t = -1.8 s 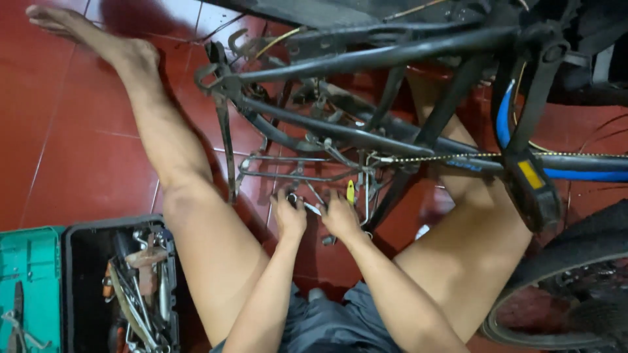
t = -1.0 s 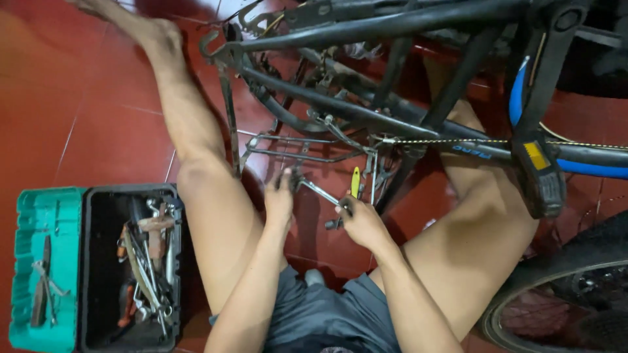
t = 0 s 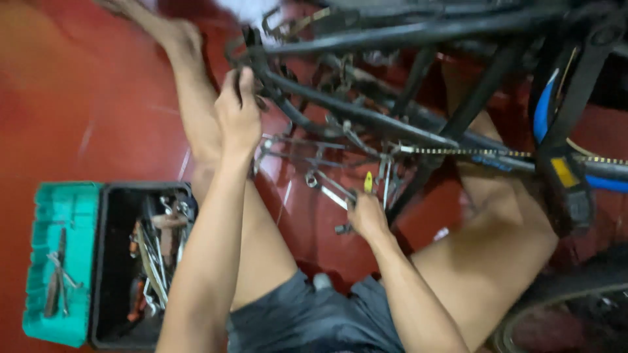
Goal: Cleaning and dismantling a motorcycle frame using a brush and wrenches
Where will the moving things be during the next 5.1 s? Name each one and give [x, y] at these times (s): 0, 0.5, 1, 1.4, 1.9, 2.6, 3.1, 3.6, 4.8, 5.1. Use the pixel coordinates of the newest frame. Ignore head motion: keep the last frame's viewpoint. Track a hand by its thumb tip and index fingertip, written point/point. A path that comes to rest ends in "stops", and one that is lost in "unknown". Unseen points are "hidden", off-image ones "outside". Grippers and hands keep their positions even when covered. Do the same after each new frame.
yellow-handled brush: [368, 184] [367, 183] [357, 182] [355, 197] [364, 155] [388, 166] [353, 136] [369, 151] [398, 223] [404, 238]
black and blue bicycle frame: [476, 98] [482, 91] [478, 90] [478, 89] [483, 90] [480, 89] [475, 92] [478, 90] stops
left hand: [244, 75]/[252, 80] [240, 77]/[261, 108] [242, 75]/[261, 110] [239, 71]/[232, 72] [305, 9]/[284, 28] [296, 19]/[280, 44] [242, 3]/[238, 31] outside/[248, 30] outside/[247, 23] outside/[245, 22]
right hand: [348, 199]/[349, 194] [358, 192]/[371, 179] [351, 187]/[362, 178] [350, 192]/[354, 188] [362, 155]/[358, 148] [388, 155]/[384, 153] [348, 135]/[346, 132] [367, 149]/[366, 146] [396, 211]/[397, 210] [401, 221]/[403, 214]

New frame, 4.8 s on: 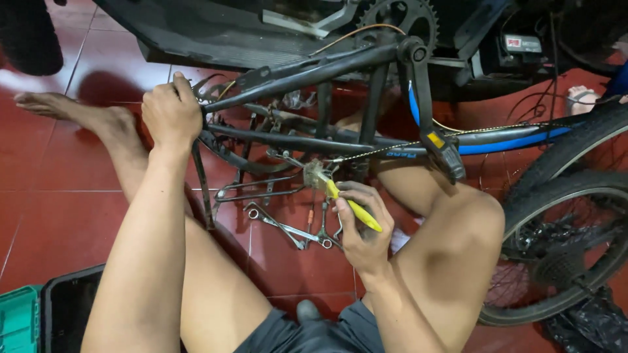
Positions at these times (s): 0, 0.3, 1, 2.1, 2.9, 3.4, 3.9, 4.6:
yellow-handled brush: [341, 198] [350, 213] hidden [411, 135] [377, 181] [390, 128] [413, 35] [345, 41]
black and blue bicycle frame: [373, 106] [374, 106] [375, 95] [381, 93] [381, 93] [381, 93] [378, 100] [379, 93]
small metal bolt: hidden hidden hidden hidden [353, 155] [374, 97] [387, 30] [343, 55]
left hand: [178, 75]/[184, 96] [175, 76]/[182, 97] [241, 58]/[233, 75] [323, 185]/[329, 184] [325, 116]/[309, 100] [332, 48]/[326, 55] [345, 56]/[325, 53] [340, 47]/[330, 59]
right hand: [340, 196]/[341, 196] [347, 206]/[347, 201] [428, 178]/[429, 174] [407, 152]/[418, 148] [361, 155]/[362, 147] [379, 95]/[380, 90] [399, 42]/[395, 24] [349, 51]/[358, 42]

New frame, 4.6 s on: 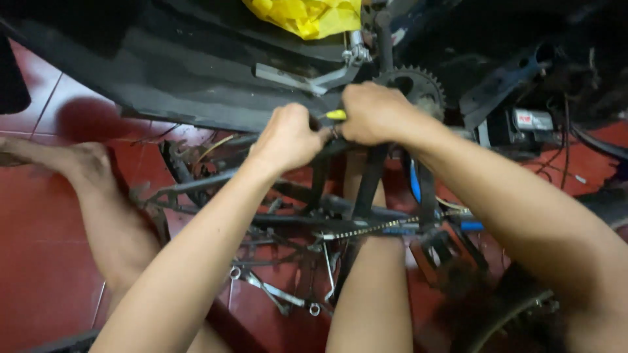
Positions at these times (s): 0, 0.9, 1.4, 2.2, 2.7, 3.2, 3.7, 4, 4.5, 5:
yellow-handled brush: [337, 116] [341, 218] [326, 183] [332, 181] [340, 184] [342, 184] [342, 184] [340, 184] [340, 188] [339, 182]
black and blue bicycle frame: [371, 178] [366, 167] [364, 183] [376, 175] [379, 163] [382, 162] stops
small metal bolt: [334, 130] [340, 180] hidden hidden [340, 151] [341, 152] [340, 150] stops
left hand: [329, 132]/[318, 140] [315, 125]/[305, 123] [322, 130]/[311, 137] [323, 128]/[311, 146] [322, 127]/[315, 146] [323, 129]/[315, 146] [323, 127]/[316, 145] [324, 125]/[316, 143] [322, 125]/[322, 142] [321, 126]/[327, 137]
right hand: [341, 129]/[351, 117] [351, 183]/[351, 172] [334, 151]/[335, 153] [339, 137]/[346, 147] [344, 154]/[355, 146] [344, 151]/[353, 150] [346, 152]/[350, 146] [343, 156]/[349, 141] [346, 162]/[351, 147] [345, 147]/[346, 143]

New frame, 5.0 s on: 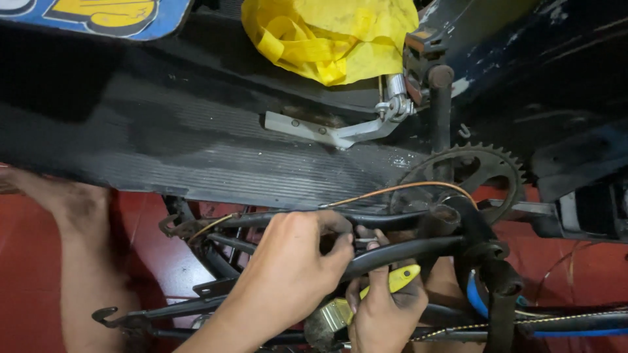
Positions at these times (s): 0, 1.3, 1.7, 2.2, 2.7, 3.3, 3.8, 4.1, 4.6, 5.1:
yellow-handled brush: [365, 294] [356, 296] [356, 294] [361, 288] [361, 269] [363, 283] [364, 275] [367, 273] [370, 302] [355, 325]
black and blue bicycle frame: [428, 273] [417, 275] [419, 279] [424, 298] [430, 332] [417, 306] [420, 305] [418, 297] [409, 302] [406, 241]
left hand: [343, 240]/[352, 249] [344, 238]/[339, 241] [344, 240]/[335, 249] [353, 243]/[327, 244] [397, 342]/[347, 286] [378, 298]/[336, 261] [364, 292]/[341, 243] [367, 288]/[344, 245] outside outside/[153, 350]
right hand: [376, 245]/[376, 233] [357, 268]/[354, 269] [356, 269]/[351, 259] [354, 254]/[366, 243] [352, 252]/[359, 233] [355, 273]/[366, 242] [357, 265]/[371, 238] [354, 262]/[368, 240] [371, 277]/[373, 271] [368, 310]/[353, 307]

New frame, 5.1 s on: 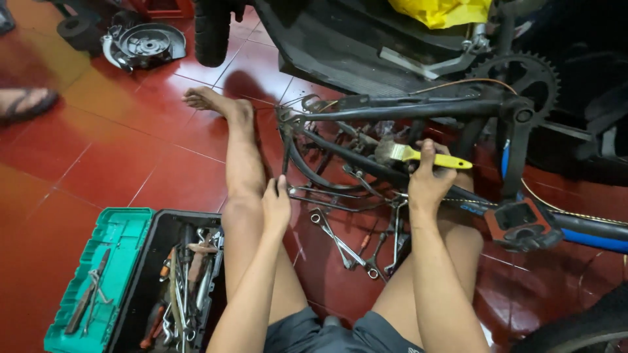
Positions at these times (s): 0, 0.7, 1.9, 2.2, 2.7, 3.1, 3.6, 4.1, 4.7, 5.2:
yellow-handled brush: [420, 156] [408, 158] [326, 142] [313, 136] [308, 137] [307, 132] [461, 131] [377, 165] [334, 174] [324, 167]
black and blue bicycle frame: [463, 152] [467, 152] [465, 156] [462, 157] [465, 163] [460, 159] [452, 160] [454, 158] stops
left hand: [281, 175]/[276, 179] [288, 107]/[288, 107] [282, 117]/[283, 121] [285, 116]/[289, 123] [279, 122]/[286, 121] [278, 118]/[291, 121] [274, 118]/[288, 127] [273, 117]/[286, 125] [276, 116]/[291, 131] [281, 114]/[293, 127]
right hand: [431, 142]/[421, 145] [400, 149]/[400, 151] [320, 140]/[322, 133] [303, 132]/[306, 126] [300, 132]/[302, 124] [298, 125]/[300, 115] [449, 122]/[460, 114] [368, 162]/[371, 151] [323, 166]/[321, 155] [314, 161]/[310, 153]

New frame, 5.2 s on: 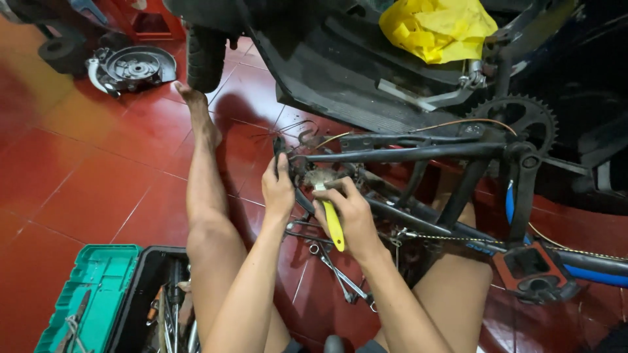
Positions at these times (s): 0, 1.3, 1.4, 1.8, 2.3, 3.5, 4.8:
yellow-handled brush: [329, 211] [430, 260] [400, 252] [353, 225] [443, 203] [469, 199] [492, 209]
black and blue bicycle frame: [461, 194] [466, 190] [467, 190] [466, 191] [472, 184] [453, 192] [457, 198]
left hand: [281, 153]/[293, 164] [281, 154]/[293, 170] [279, 156]/[291, 171] [282, 155]/[295, 169] [283, 155]/[295, 171] [286, 158]/[296, 172] [286, 159]/[298, 176]
right hand: [318, 204]/[313, 197] [418, 253]/[426, 243] [385, 242]/[392, 229] [341, 217]/[345, 205] [430, 184]/[436, 181] [462, 185]/[465, 174] [483, 180]/[495, 182]

